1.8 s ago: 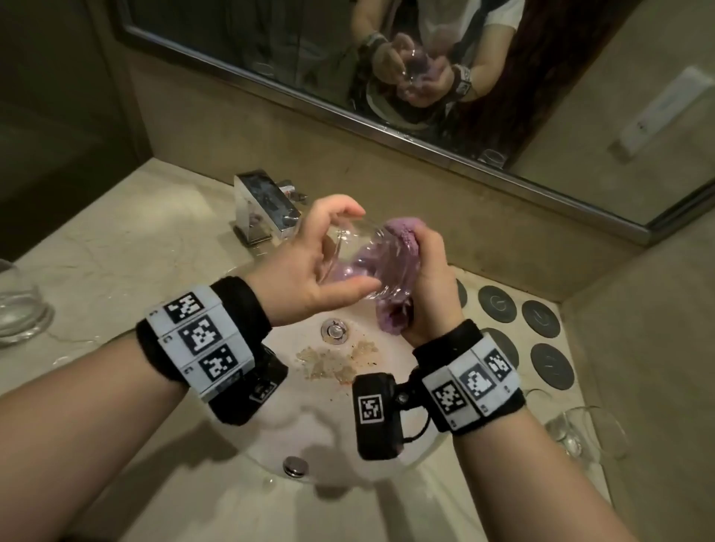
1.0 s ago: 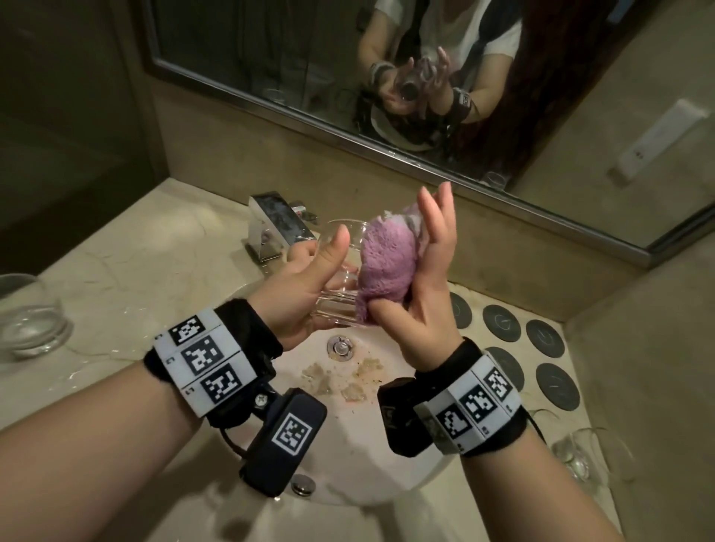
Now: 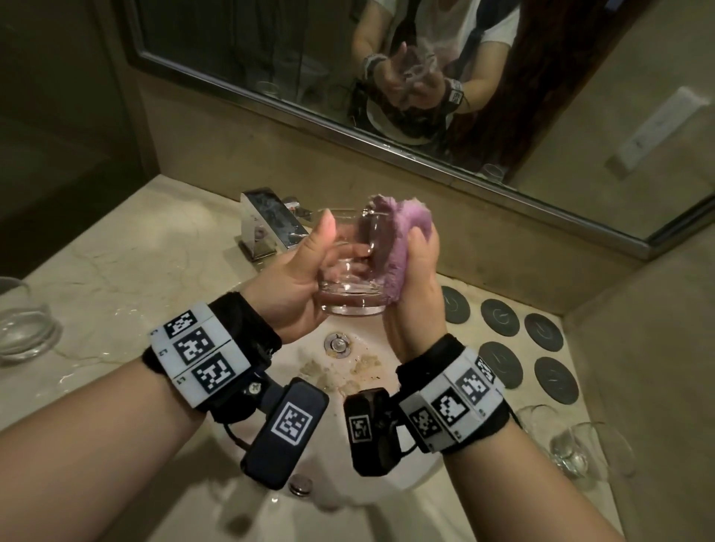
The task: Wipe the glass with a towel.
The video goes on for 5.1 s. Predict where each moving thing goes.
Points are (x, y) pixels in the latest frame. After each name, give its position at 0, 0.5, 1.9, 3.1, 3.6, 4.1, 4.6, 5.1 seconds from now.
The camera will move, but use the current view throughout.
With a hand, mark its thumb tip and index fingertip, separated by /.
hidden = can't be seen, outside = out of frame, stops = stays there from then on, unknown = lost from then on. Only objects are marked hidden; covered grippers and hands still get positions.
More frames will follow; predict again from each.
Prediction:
purple towel: (402, 244) (392, 237) (392, 221) (399, 190) (412, 163) (429, 156) (426, 185) (397, 184)
clear drinking glass: (354, 260) (354, 255) (353, 219) (366, 192) (366, 169) (373, 150) (367, 186) (345, 207)
left hand: (342, 215)/(370, 229) (367, 205)/(361, 230) (335, 162)/(360, 207) (367, 174)/(393, 201) (366, 100)/(355, 125) (377, 114)/(353, 138) (378, 206)/(369, 183) (331, 187)/(343, 200)
right hand: (407, 221)/(399, 204) (392, 218)/(400, 190) (395, 207)/(415, 169) (410, 163)/(360, 177) (412, 167)/(439, 130) (436, 145)/(439, 114) (428, 156)/(437, 142) (401, 206)/(401, 156)

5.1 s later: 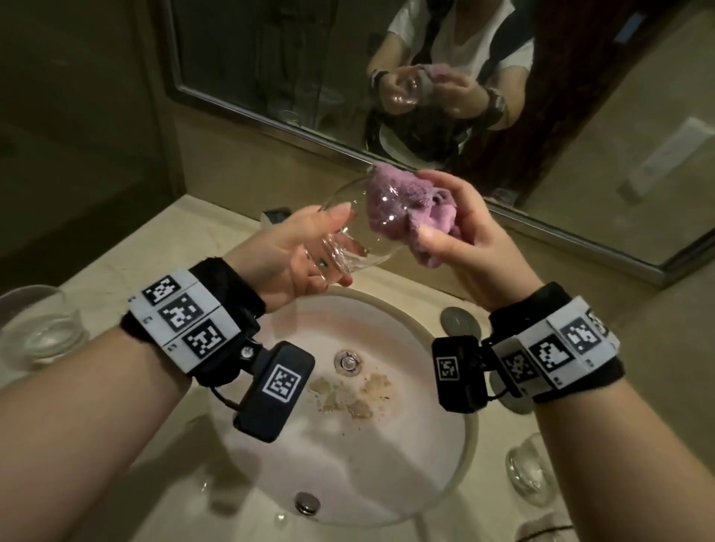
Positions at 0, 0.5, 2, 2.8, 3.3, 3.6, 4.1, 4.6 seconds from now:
purple towel: (409, 207) (381, 211) (408, 227) (432, 219) (433, 198) (418, 210) (418, 202) (405, 190)
clear drinking glass: (360, 227) (356, 216) (393, 228) (414, 216) (417, 196) (402, 207) (404, 195) (398, 177)
left hand: (347, 208)/(357, 220) (339, 169)/(358, 217) (383, 192)/(370, 186) (410, 225)/(406, 177) (411, 181)/(392, 166) (370, 128)/(395, 207) (394, 200)/(381, 151) (374, 122)/(373, 164)
right hand: (412, 227)/(413, 182) (390, 234)/(405, 175) (373, 260)/(375, 226) (394, 248)/(398, 209) (391, 220)/(399, 193) (375, 237)/(396, 194) (385, 235)/(383, 189) (368, 214)/(376, 172)

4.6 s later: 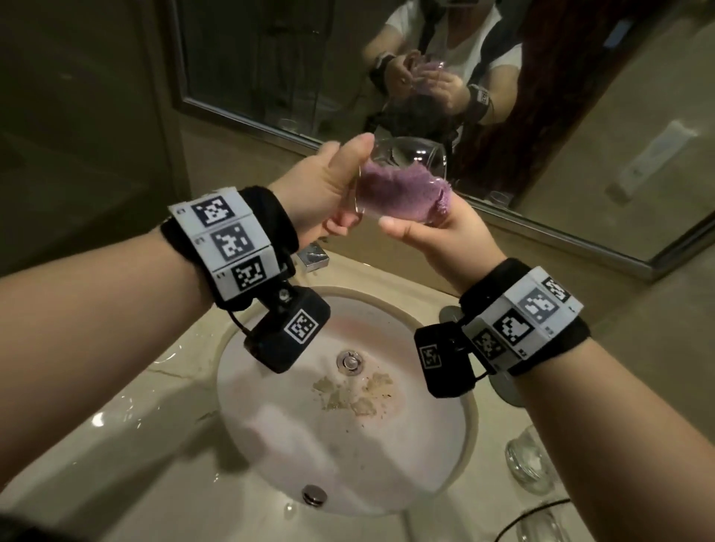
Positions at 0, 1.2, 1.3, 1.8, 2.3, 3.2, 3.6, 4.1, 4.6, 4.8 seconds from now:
purple towel: (403, 192) (413, 189) (410, 194) (434, 188) (440, 178) (423, 189) (448, 181) (446, 178) (415, 198) (428, 206)
clear drinking glass: (397, 181) (401, 179) (401, 185) (419, 182) (427, 171) (411, 180) (438, 174) (433, 171) (409, 187) (417, 195)
left hand: (374, 132)/(373, 170) (354, 106)/(419, 189) (378, 112)/(411, 186) (408, 116)/(409, 173) (426, 169)/(401, 128) (380, 105)/(414, 178) (438, 172)/(419, 131) (437, 148)/(409, 125) (402, 138)/(387, 169) (421, 188)/(398, 152)
right hand: (370, 215)/(377, 177) (386, 217)/(400, 180) (380, 225)/(393, 188) (410, 197)/(409, 176) (415, 193)/(403, 170) (393, 212)/(410, 177) (418, 202)/(408, 171) (416, 189)/(407, 171) (392, 217)/(393, 192) (420, 194)/(398, 214)

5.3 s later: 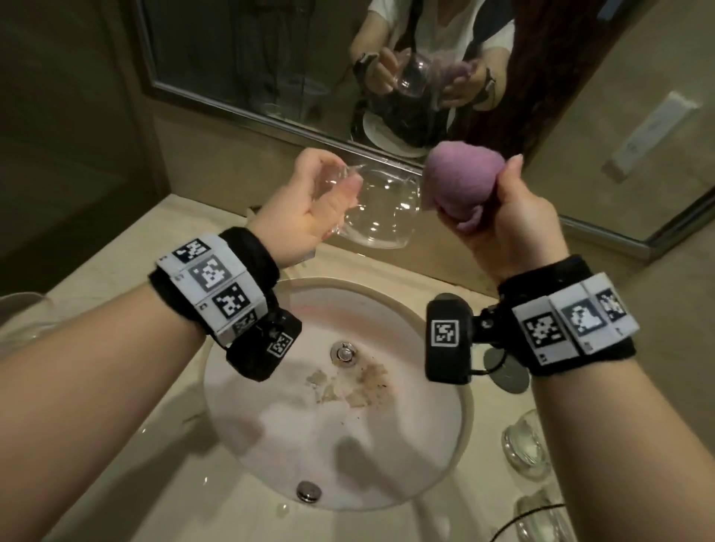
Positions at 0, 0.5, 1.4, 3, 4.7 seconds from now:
purple towel: (461, 181) (415, 183) (373, 236) (365, 299) (408, 303)
clear drinking glass: (374, 206) (359, 188) (335, 297) (309, 285) (347, 281)
left hand: (356, 175)/(347, 164) (331, 152)/(324, 167) (350, 304)/(322, 240) (334, 319)/(293, 235) (366, 306)/(339, 243)
right hand: (505, 154)/(462, 169) (436, 190)/(403, 203) (409, 227)/(377, 227) (356, 308)/(366, 251) (411, 279)/(402, 310)

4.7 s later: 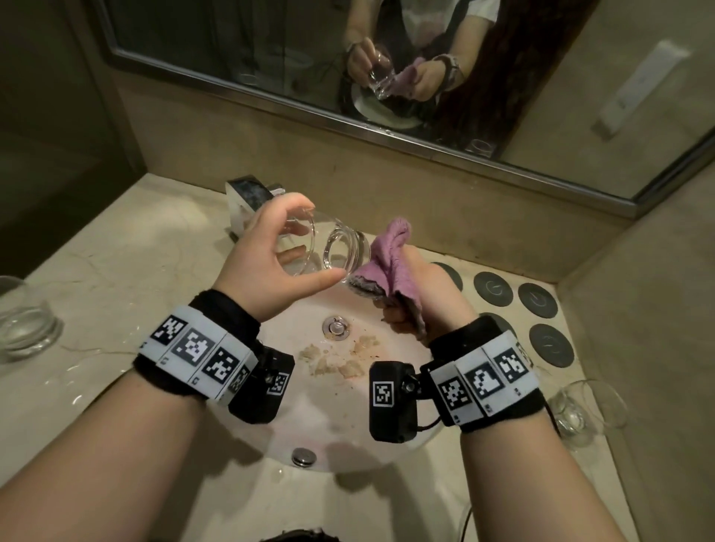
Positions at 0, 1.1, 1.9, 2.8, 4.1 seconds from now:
purple towel: (391, 268) (595, 384) (663, 434) (625, 432) (244, 293)
clear drinking glass: (326, 247) (453, 391) (491, 457) (494, 451) (469, 467)
clear drinking glass: (22, 318) hidden hidden hidden outside
left hand: (346, 271)/(316, 208) (483, 445)/(486, 346) (509, 506)/(517, 424) (523, 505)/(503, 400) (29, 325)/(20, 335)
right hand: (394, 244)/(385, 275) (632, 351)/(576, 373) (655, 423)/(629, 407) (644, 427)/(593, 409) (239, 271)/(234, 285)

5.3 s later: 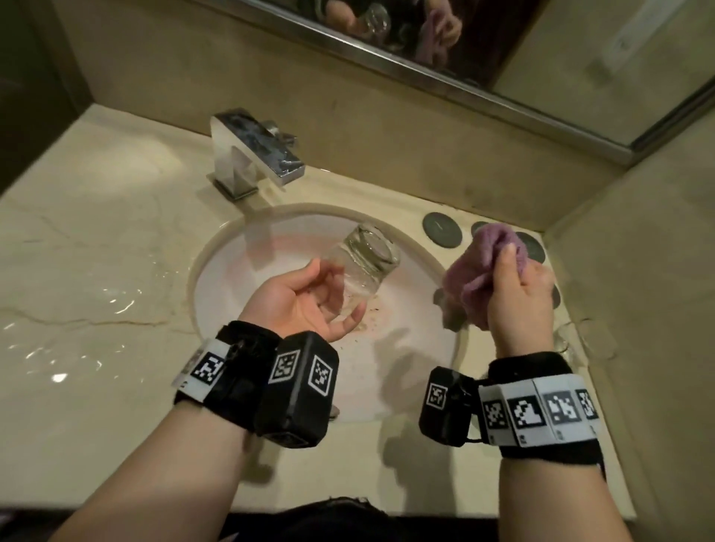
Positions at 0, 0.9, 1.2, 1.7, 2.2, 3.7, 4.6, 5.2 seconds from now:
purple towel: (483, 272) (391, 262) (387, 250) (392, 259) (376, 251) (393, 206) (389, 204) (367, 184)
clear drinking glass: (360, 263) (351, 258) (348, 244) (351, 242) (349, 213) (383, 153) (360, 130) (359, 118)
left hand: (327, 259)/(336, 263) (327, 243)/(336, 248) (334, 225)/(345, 230) (339, 219)/(350, 228) (361, 219)/(379, 220) (387, 174)/(377, 192) (381, 148)/(327, 75) (351, 109)/(370, 151)
right hand: (510, 230)/(477, 250) (374, 236)/(402, 160) (391, 207)/(383, 203) (408, 193)/(383, 175) (384, 189)/(398, 178) (428, 134)/(427, 136) (412, 116)/(380, 145) (381, 104)/(407, 65)

